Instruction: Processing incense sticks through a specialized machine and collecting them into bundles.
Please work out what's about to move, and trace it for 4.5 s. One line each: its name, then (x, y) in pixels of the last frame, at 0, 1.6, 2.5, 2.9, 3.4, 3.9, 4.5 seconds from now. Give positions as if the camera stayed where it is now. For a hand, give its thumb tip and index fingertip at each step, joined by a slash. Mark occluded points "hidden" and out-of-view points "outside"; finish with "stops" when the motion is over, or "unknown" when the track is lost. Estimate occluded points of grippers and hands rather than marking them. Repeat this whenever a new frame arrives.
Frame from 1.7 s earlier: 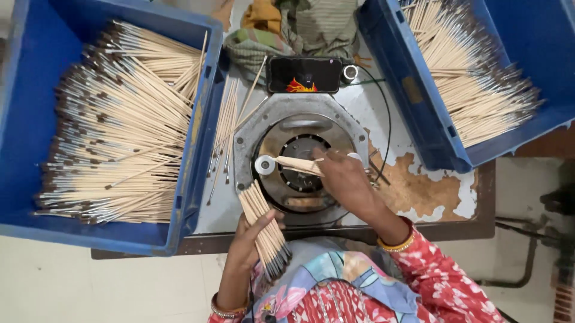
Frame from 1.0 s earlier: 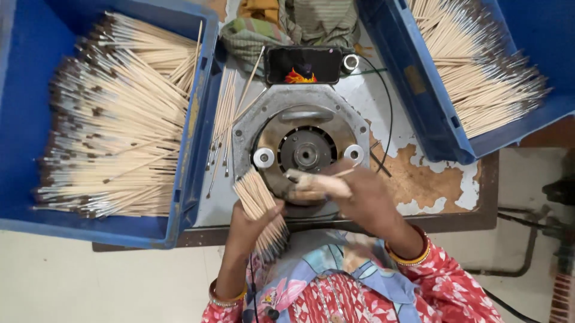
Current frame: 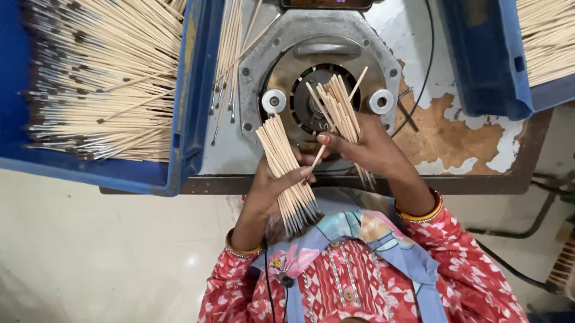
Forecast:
large bundle of dark-tipped wooden sticks: (287, 176) (249, 170) (90, 92) (101, 114) (87, 97) (73, 106) outside
small bunch of dark-tipped wooden sticks: (347, 128) outside hidden hidden hidden hidden hidden
left hand: (304, 169)/(298, 152) (254, 149)/(250, 143) (98, 89)/(78, 67) (120, 124)/(113, 85) (128, 106)/(123, 87) (96, 94)/(82, 79) outside
right hand: (323, 139)/(329, 131) (534, 16)/outside outside (530, 13)/(536, 3) (540, 26)/(543, 18) (538, 22)/(536, 17) (546, 49)/(546, 47)

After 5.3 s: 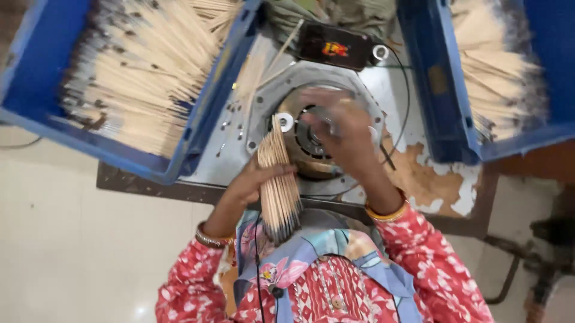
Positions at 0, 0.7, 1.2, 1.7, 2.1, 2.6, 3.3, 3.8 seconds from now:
large bundle of dark-tipped wooden sticks: (279, 182) (276, 200) (257, 199) (262, 198) (263, 186) (271, 186) (267, 197) (270, 206)
small bunch of dark-tipped wooden sticks: hidden hidden (377, 145) (349, 122) (353, 128) (314, 158) (330, 137) (328, 139)
left hand: (282, 168)/(282, 148) (285, 192)/(282, 179) (256, 172)/(255, 166) (272, 187)/(265, 171) (272, 167)/(266, 159) (287, 181)/(279, 164) (277, 181)/(270, 170) (279, 189)/(273, 173)
right hand: (306, 117)/(305, 99) (295, 176)/(293, 153) (389, 135)/(377, 134) (326, 136)/(320, 134) (361, 129)/(358, 123) (325, 147)/(316, 147) (322, 146)/(315, 134) (341, 141)/(334, 123)

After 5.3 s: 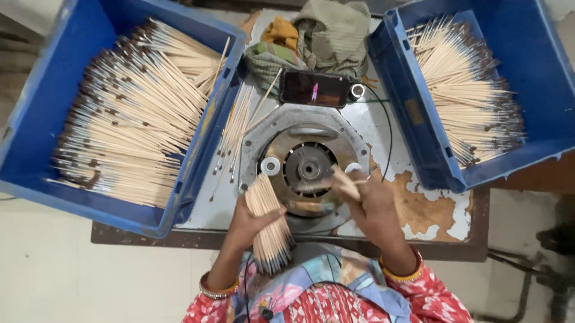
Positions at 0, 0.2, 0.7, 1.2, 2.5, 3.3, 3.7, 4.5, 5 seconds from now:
large bundle of dark-tipped wooden sticks: (269, 224) (264, 240) (277, 222) (263, 241) (270, 224) (270, 226) (266, 237) (266, 238) (272, 240)
small bunch of dark-tipped wooden sticks: (349, 184) (318, 176) (304, 215) (318, 178) (337, 178) (342, 180) (320, 180) (320, 179) (325, 173)
left hand: (281, 213)/(275, 204) (267, 216)/(264, 205) (296, 225)/(294, 198) (270, 223)/(266, 213) (283, 213)/(278, 203) (281, 210)/(276, 200) (273, 220)/(270, 209) (272, 219)/(268, 209) (274, 214)/(274, 207)
right hand: (331, 203)/(326, 185) (323, 180)/(321, 162) (309, 217)/(309, 204) (323, 177)/(320, 169) (343, 189)/(337, 170) (340, 191)/(340, 180) (322, 183)/(319, 172) (326, 181)/(318, 167) (338, 178)/(334, 165)

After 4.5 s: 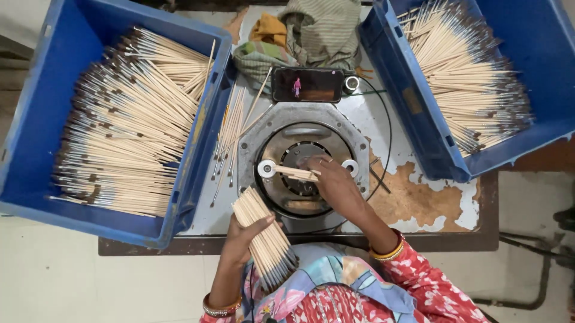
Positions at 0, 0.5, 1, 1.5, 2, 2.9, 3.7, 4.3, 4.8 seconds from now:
large bundle of dark-tipped wooden sticks: (265, 239) (271, 241) (271, 225) (267, 237) (268, 228) (268, 230) (267, 228) (270, 227) (263, 239)
small bunch of dark-tipped wooden sticks: (313, 176) (316, 170) (296, 211) (314, 170) (333, 195) (324, 174) (328, 173) (298, 214) (312, 173)
left hand: (269, 220)/(265, 209) (270, 214)/(271, 208) (289, 220)/(283, 205) (267, 219)/(265, 206) (279, 217)/(274, 204) (277, 213)/(273, 203) (277, 213)/(271, 201) (289, 229)/(289, 206) (265, 220)/(260, 210)
right hand: (318, 177)/(309, 164) (330, 173)/(324, 161) (303, 212)/(293, 197) (322, 174)/(317, 160) (322, 205)/(313, 192) (330, 179)/(323, 165) (330, 180)/(325, 165) (304, 216)/(294, 196) (320, 173)/(313, 156)

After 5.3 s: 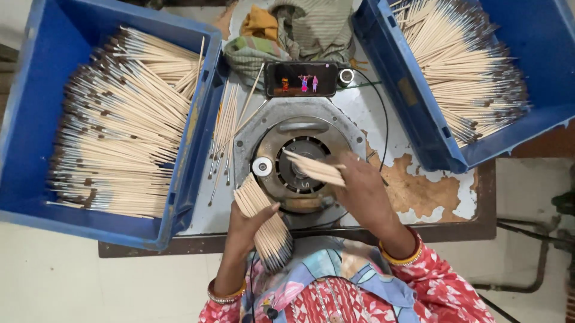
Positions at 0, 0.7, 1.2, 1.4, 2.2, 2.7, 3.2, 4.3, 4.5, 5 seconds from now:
large bundle of dark-tipped wooden sticks: (263, 223) (268, 227) (265, 238) (268, 225) (268, 226) (264, 240) (266, 226) (264, 239) (266, 237) (274, 243)
small bunch of dark-tipped wooden sticks: (332, 174) (309, 208) (311, 173) (291, 211) (294, 208) (308, 171) (326, 190) (309, 175) (312, 177) (317, 179)
left hand: (275, 208)/(270, 200) (287, 221)/(282, 203) (270, 220)/(265, 210) (285, 223)/(285, 211) (286, 219)/(282, 206) (267, 221)/(265, 213) (281, 215)/(274, 205) (263, 220)/(262, 211) (274, 220)/(268, 208) (270, 217)/(271, 210)
right hand: (321, 186)/(321, 170) (313, 213)/(304, 201) (314, 176)/(305, 164) (297, 211)/(289, 194) (298, 207)/(292, 190) (316, 176)/(309, 160) (318, 205)/(313, 193) (315, 179)/(307, 162) (316, 182)/(304, 164) (323, 174)/(312, 160)

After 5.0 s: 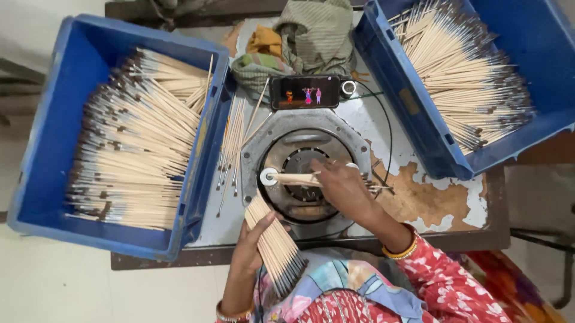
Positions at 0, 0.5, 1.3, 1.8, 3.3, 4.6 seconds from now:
large bundle of dark-tipped wooden sticks: (275, 245) (271, 228) (270, 227) (266, 240) (267, 241) (253, 240)
small bunch of dark-tipped wooden sticks: (318, 180) (296, 218) (295, 218) (309, 174) (309, 176) (351, 191)
left hand: (271, 218)/(272, 212) (288, 229)/(286, 209) (290, 227)/(282, 204) (269, 225)/(267, 216) (269, 218)/(266, 207) (256, 218)/(256, 213)
right hand: (325, 175)/(313, 162) (303, 220)/(297, 206) (300, 218)/(295, 202) (315, 176)/(309, 158) (316, 180)/(310, 162) (339, 209)/(341, 199)

